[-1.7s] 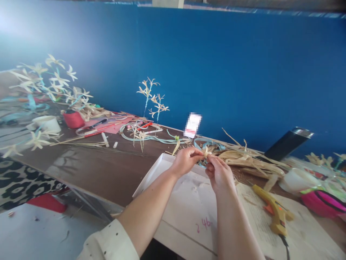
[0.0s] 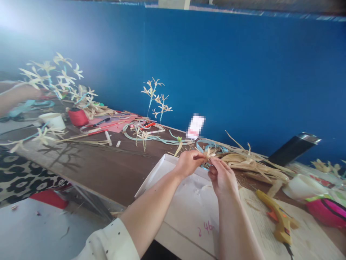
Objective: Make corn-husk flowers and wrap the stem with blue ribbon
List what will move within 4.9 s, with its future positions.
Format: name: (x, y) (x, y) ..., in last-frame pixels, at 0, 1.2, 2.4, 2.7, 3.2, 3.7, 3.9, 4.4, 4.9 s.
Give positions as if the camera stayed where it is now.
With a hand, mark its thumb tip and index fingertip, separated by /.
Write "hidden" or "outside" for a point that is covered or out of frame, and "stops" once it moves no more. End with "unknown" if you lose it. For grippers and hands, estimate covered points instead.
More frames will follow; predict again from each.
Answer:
small corn-husk flower: (209, 154) (204, 149) (208, 153) (203, 148) (197, 146) (199, 146) stops
left hand: (208, 160)/(207, 159) (202, 152)/(202, 151) (206, 154)/(205, 155) (201, 152)/(200, 151) (196, 150)/(195, 150) stops
right hand: (212, 157)/(212, 160) (211, 156)/(211, 155) (209, 160)/(208, 164) (218, 156)/(210, 158) (224, 157)/(229, 155) (227, 179)/(228, 170) (228, 182)/(232, 177) (215, 187)/(209, 178) (209, 177)/(209, 176)

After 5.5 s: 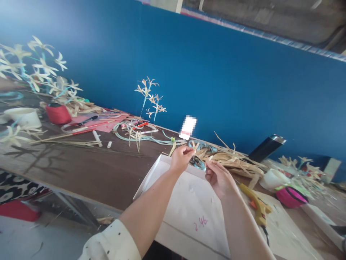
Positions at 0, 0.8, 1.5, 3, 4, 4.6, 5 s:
small corn-husk flower: (195, 147) (201, 151) (201, 153) (205, 154) stops
left hand: (195, 151)/(193, 151) (199, 154)/(196, 154) (202, 156)/(198, 157) (207, 159)/(202, 160) (205, 159)/(202, 158) (204, 157)/(201, 157) (204, 156)/(200, 156)
right hand: (208, 162)/(209, 162) (203, 156)/(205, 153) (204, 157)/(206, 155) (210, 158)/(209, 154) (208, 157)/(207, 158) stops

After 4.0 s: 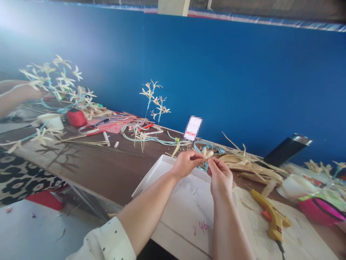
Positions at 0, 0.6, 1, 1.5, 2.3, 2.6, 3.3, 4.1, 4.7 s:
yellow hot glue gun: (271, 214) (271, 214) (271, 214) (271, 214) (271, 214) (271, 214) (271, 214) (272, 213) (330, 218)
right hand: (209, 158)/(209, 159) (210, 158)/(211, 160) (210, 158)/(210, 159) (211, 158)/(210, 158) (209, 158)/(210, 158) (209, 158)/(210, 159) (219, 158)/(220, 160) (263, 212)/(283, 230) (292, 220)/(298, 217)

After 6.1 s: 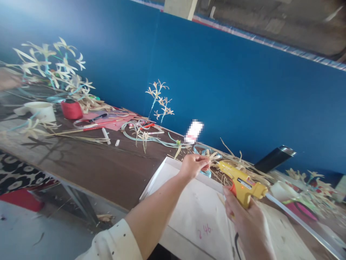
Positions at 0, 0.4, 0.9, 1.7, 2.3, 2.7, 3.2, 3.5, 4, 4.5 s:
yellow hot glue gun: (243, 183) (241, 183) (240, 182) (243, 182) (314, 235) (274, 213) (271, 216) (272, 218) (276, 221) (276, 221)
right hand: (224, 187)/(226, 191) (223, 187)/(228, 196) (222, 187)/(229, 198) (224, 185)/(227, 192) (290, 229)/(301, 237) (265, 211)/(266, 214) (267, 213)/(267, 216) unknown

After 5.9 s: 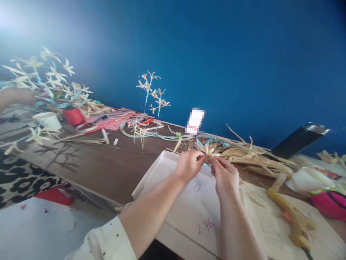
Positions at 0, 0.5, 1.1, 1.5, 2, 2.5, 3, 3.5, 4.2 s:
small corn-husk flower: (209, 152) (208, 151) (208, 151) (209, 150) (210, 151) (212, 149) (210, 148) (210, 149) (223, 153)
left hand: (207, 156)/(206, 162) (205, 157)/(203, 162) (204, 157)/(205, 160) (205, 155)/(206, 159) (205, 157)/(207, 158) (206, 158)/(211, 158) (209, 156)/(209, 155) (207, 157)/(210, 157) (202, 158)/(206, 149)
right hand: (211, 156)/(210, 157) (209, 155)/(207, 159) (208, 156)/(207, 156) (209, 156)/(208, 156) (208, 157)/(210, 156) (211, 155)/(212, 156) (211, 156)/(220, 150) (210, 155)/(212, 154) (219, 157)/(221, 156)

